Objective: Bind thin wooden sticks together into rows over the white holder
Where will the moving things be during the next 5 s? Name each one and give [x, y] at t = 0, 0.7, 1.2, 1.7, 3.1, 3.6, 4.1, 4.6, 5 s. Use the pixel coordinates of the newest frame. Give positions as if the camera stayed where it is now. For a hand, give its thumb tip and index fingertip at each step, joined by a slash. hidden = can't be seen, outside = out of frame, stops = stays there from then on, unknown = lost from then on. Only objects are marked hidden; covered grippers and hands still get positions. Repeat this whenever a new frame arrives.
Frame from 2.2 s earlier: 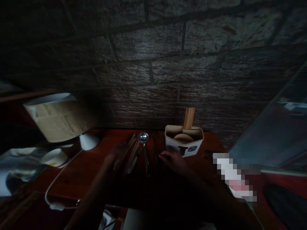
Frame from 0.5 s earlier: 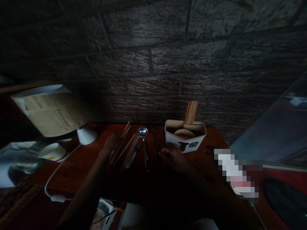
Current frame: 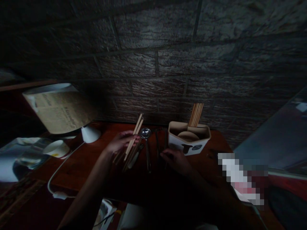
wrapped pair of wooden chopsticks: [133, 136] [194, 115] [200, 96] [199, 107] [180, 93] [180, 102] [174, 106] [174, 111] [173, 113]
wrapped pair of wooden chopsticks: [135, 137] [197, 119] [222, 109] [206, 112] [218, 108] [183, 107] [176, 110] [175, 112] [174, 113]
left hand: [139, 137]/[138, 136] [189, 125]/[191, 123] [198, 109]/[196, 106] [195, 116]/[196, 116] [178, 102]/[177, 101] [175, 114]/[176, 116] [173, 120]/[174, 121] stops
right hand: [162, 154]/[161, 156] [191, 119]/[186, 118] [224, 102]/[224, 102] [204, 114]/[202, 116] [224, 103]/[225, 99] [181, 114]/[177, 112] [178, 117]/[174, 114] [176, 118]/[173, 117] [176, 118]/[173, 118]

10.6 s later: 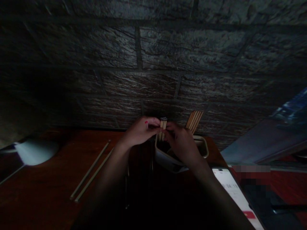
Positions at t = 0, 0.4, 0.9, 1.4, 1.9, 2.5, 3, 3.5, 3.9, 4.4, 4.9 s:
left hand: [163, 129]/[165, 130] [163, 129]/[165, 129] [163, 128]/[165, 127] [161, 129]/[162, 127] [162, 128]/[162, 126] [162, 127]/[163, 125] [163, 129]/[164, 126] [165, 129]/[164, 127] [164, 128]/[165, 126] [163, 127]/[165, 127] [163, 127]/[165, 123]

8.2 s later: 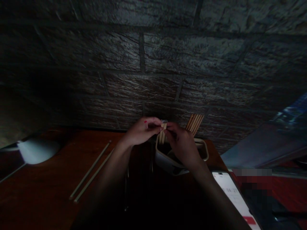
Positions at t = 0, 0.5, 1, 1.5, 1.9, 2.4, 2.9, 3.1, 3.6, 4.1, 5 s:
left hand: [163, 129]/[165, 128] [163, 130]/[165, 126] [166, 128]/[167, 120] [166, 127]/[167, 121] [166, 127]/[166, 122] [167, 127]/[165, 122] stops

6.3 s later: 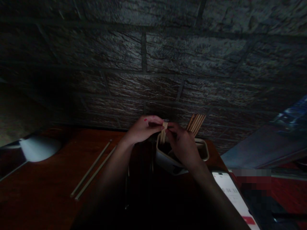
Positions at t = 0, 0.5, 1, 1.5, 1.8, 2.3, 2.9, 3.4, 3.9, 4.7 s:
right hand: [167, 130]/[164, 126] [167, 130]/[165, 126] [167, 130]/[165, 127] [167, 130]/[165, 127] [167, 131]/[165, 125] [167, 131]/[165, 123] [166, 131]/[166, 122] [168, 137]/[164, 135] [166, 137]/[163, 132] [165, 138]/[162, 132]

